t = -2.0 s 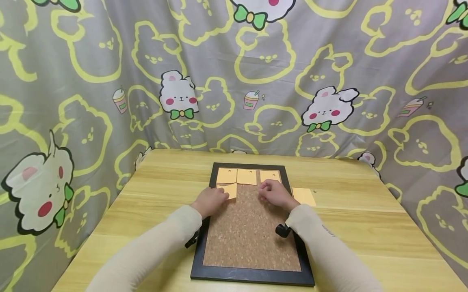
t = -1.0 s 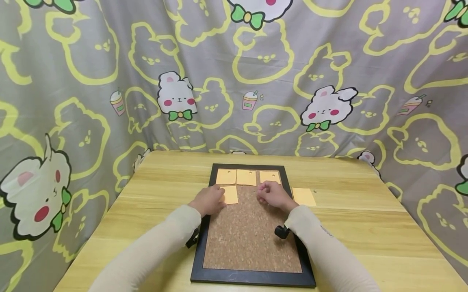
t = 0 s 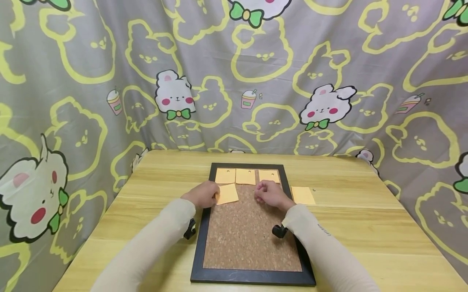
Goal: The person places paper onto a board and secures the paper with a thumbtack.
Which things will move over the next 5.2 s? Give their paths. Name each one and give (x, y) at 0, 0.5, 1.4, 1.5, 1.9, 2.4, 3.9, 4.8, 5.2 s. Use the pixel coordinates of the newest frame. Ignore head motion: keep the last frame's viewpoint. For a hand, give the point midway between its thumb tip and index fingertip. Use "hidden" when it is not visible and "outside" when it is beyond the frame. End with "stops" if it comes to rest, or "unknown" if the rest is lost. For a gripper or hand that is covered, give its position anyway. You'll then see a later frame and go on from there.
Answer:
left hand: (214, 201) (219, 201) (222, 201) (222, 202) (223, 203) (224, 203) (226, 201) stops
right hand: (256, 193) (255, 195) (256, 194) (255, 194) (256, 194) (256, 194) (256, 194) (235, 191) (228, 190)

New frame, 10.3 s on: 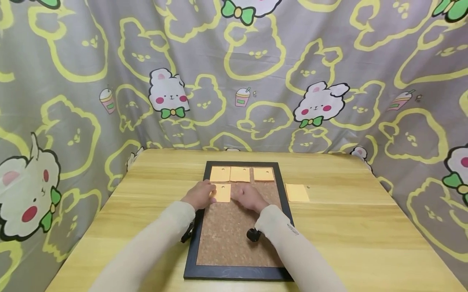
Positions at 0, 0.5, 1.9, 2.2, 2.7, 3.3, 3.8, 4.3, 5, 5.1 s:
left hand: (215, 200) (218, 200) (272, 201) (285, 200) (297, 201) (300, 201) (297, 201) (296, 202) (303, 198) (303, 198)
right hand: (237, 199) (239, 205) (289, 182) (297, 183) (306, 186) (312, 189) (310, 188) (311, 189) (316, 190) (316, 190)

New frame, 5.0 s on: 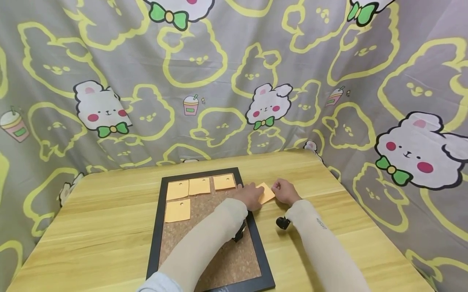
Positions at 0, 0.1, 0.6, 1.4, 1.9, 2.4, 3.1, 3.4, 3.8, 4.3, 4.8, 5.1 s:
orange square paper note: (264, 193) (265, 194) (263, 193) (253, 191) (251, 192) (247, 191) (239, 193) (235, 193) (228, 194) (219, 197) (210, 198) (210, 201)
left hand: (263, 200) (263, 200) (257, 203) (249, 196) (244, 197) (239, 194) (230, 199) (225, 201) (219, 201) (211, 204) (203, 208) (203, 209)
right hand: (275, 190) (275, 190) (273, 190) (271, 196) (272, 197) (273, 196) (264, 195) (260, 196) (255, 197) (246, 195) (239, 194) (238, 194)

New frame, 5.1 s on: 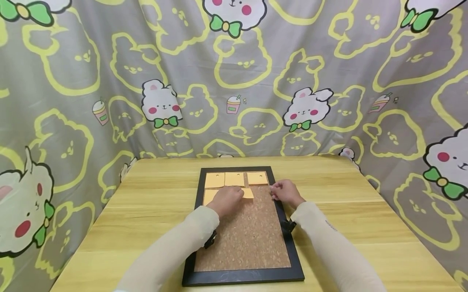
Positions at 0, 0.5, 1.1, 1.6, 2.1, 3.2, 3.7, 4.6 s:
left hand: (239, 199) (238, 204) (233, 204) (235, 209) (237, 210) (235, 207) (236, 207) (237, 211)
right hand: (272, 190) (264, 191) (261, 190) (260, 190) (260, 190) (260, 190) (260, 190) (253, 190)

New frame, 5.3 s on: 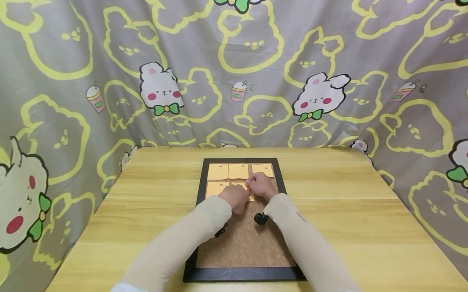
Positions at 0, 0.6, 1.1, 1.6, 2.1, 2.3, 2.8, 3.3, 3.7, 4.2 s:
right hand: (248, 185) (249, 185) (248, 186) (250, 186) (250, 183) (251, 174) (252, 186) (260, 182) stops

